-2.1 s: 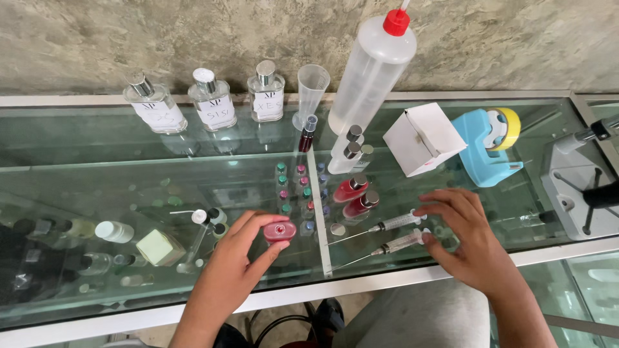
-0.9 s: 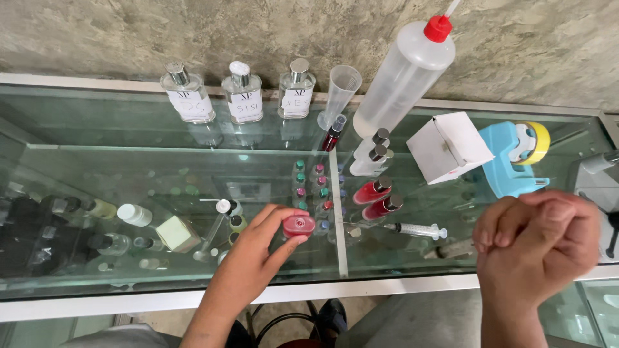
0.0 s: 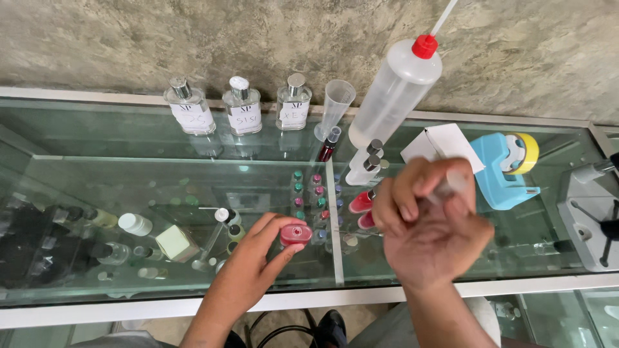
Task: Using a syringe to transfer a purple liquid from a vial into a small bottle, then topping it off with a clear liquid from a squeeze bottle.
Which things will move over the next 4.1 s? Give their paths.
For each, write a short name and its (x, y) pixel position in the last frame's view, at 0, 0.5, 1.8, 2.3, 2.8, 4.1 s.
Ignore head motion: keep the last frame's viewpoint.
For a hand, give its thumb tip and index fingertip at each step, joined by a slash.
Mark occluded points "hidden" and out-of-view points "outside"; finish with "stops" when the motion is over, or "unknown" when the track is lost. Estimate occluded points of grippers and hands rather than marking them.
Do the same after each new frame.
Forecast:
clear plastic syringe with needle: (430, 201) (331, 132) (297, 148) (296, 147) (296, 150) (301, 148)
right hand: (450, 201)/(424, 198) (349, 93)/(335, 101) (300, 115)/(295, 125) (299, 115)/(295, 123) (299, 115)/(293, 124) (305, 111)/(284, 108)

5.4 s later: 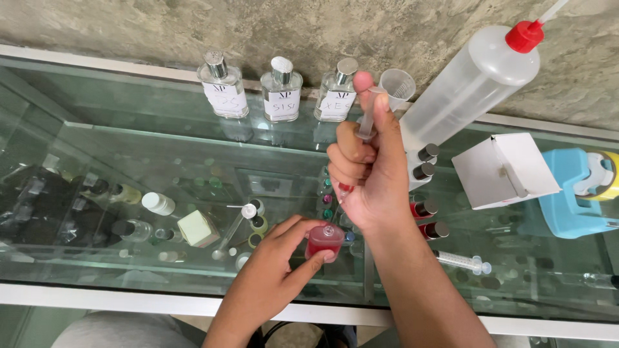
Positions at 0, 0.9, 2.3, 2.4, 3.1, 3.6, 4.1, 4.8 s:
clear plastic syringe with needle: (360, 145) (363, 150) (373, 146) (373, 146) (381, 143) (377, 147) (376, 152) (376, 154)
right hand: (382, 100)/(358, 82) (382, 102)/(371, 134) (403, 96)/(382, 160) (405, 95)/(384, 163) (445, 89)/(384, 163) (437, 85)/(391, 166) (416, 88)/(388, 155) (410, 96)/(389, 152)

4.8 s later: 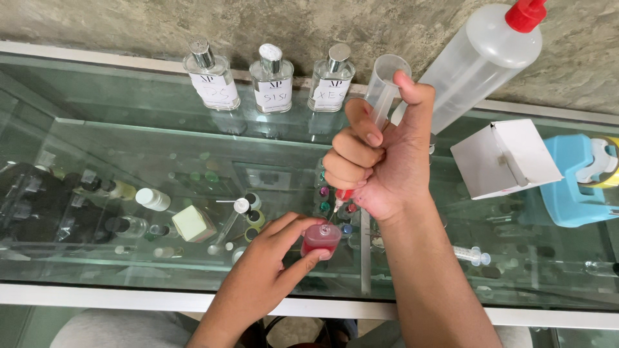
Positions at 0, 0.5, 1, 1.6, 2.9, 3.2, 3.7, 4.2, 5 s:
clear plastic syringe with needle: (368, 143) (367, 146) (367, 146) (366, 149) (362, 153) (361, 154) (361, 158) (360, 159) (348, 160)
right hand: (402, 80)/(381, 141) (395, 86)/(381, 143) (393, 88)/(383, 142) (390, 93)/(382, 143) (379, 106)/(379, 143) (376, 108)/(376, 142) (372, 116)/(375, 141) (371, 121)/(372, 138) (367, 115)/(355, 132)

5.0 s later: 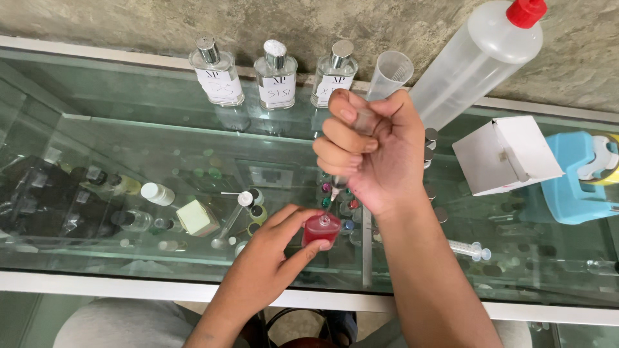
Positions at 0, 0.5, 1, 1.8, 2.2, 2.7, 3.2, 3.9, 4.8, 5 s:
clear plastic syringe with needle: (350, 152) (334, 144) (339, 140) (344, 135) (347, 135) (349, 133) (352, 132) (357, 131) (354, 138) (354, 138)
right hand: (369, 107)/(358, 125) (340, 110)/(336, 120) (347, 99)/(345, 109) (355, 93)/(349, 103) (357, 92)/(349, 98) (362, 88)/(349, 95) (370, 86)/(353, 91) (383, 84)/(358, 75) (367, 95)/(366, 99) (370, 92)/(366, 99)

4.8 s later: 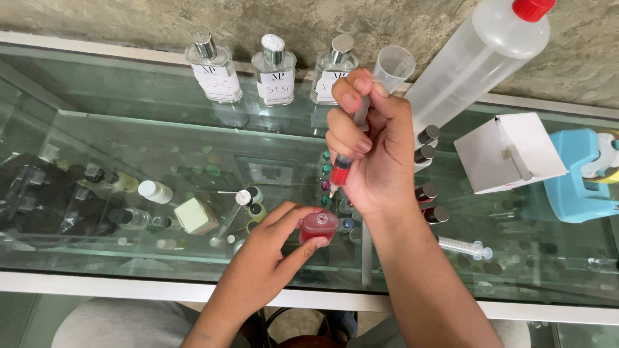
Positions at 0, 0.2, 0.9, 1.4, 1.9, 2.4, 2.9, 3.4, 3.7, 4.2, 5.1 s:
right hand: (367, 91)/(366, 95) (370, 88)/(366, 95) (377, 81)/(352, 72) (380, 82)/(363, 72) (384, 82)/(375, 77) (387, 82)/(371, 86) (391, 81)/(373, 88) (392, 80)/(373, 89) (395, 79)/(376, 89) (399, 79)/(380, 89) (390, 84)/(358, 65)

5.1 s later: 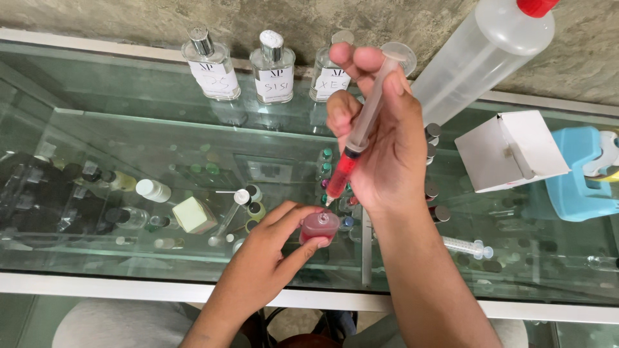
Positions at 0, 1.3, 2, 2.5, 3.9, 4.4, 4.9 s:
clear plastic syringe with needle: (361, 133) (374, 143) (371, 146) (370, 148) (367, 155) stops
right hand: (391, 81)/(359, 61) (428, 74)/(398, 129) (417, 85)/(398, 119) (410, 94)/(391, 107) (392, 114)/(393, 95) (386, 120)/(393, 94) (380, 123)/(389, 86)

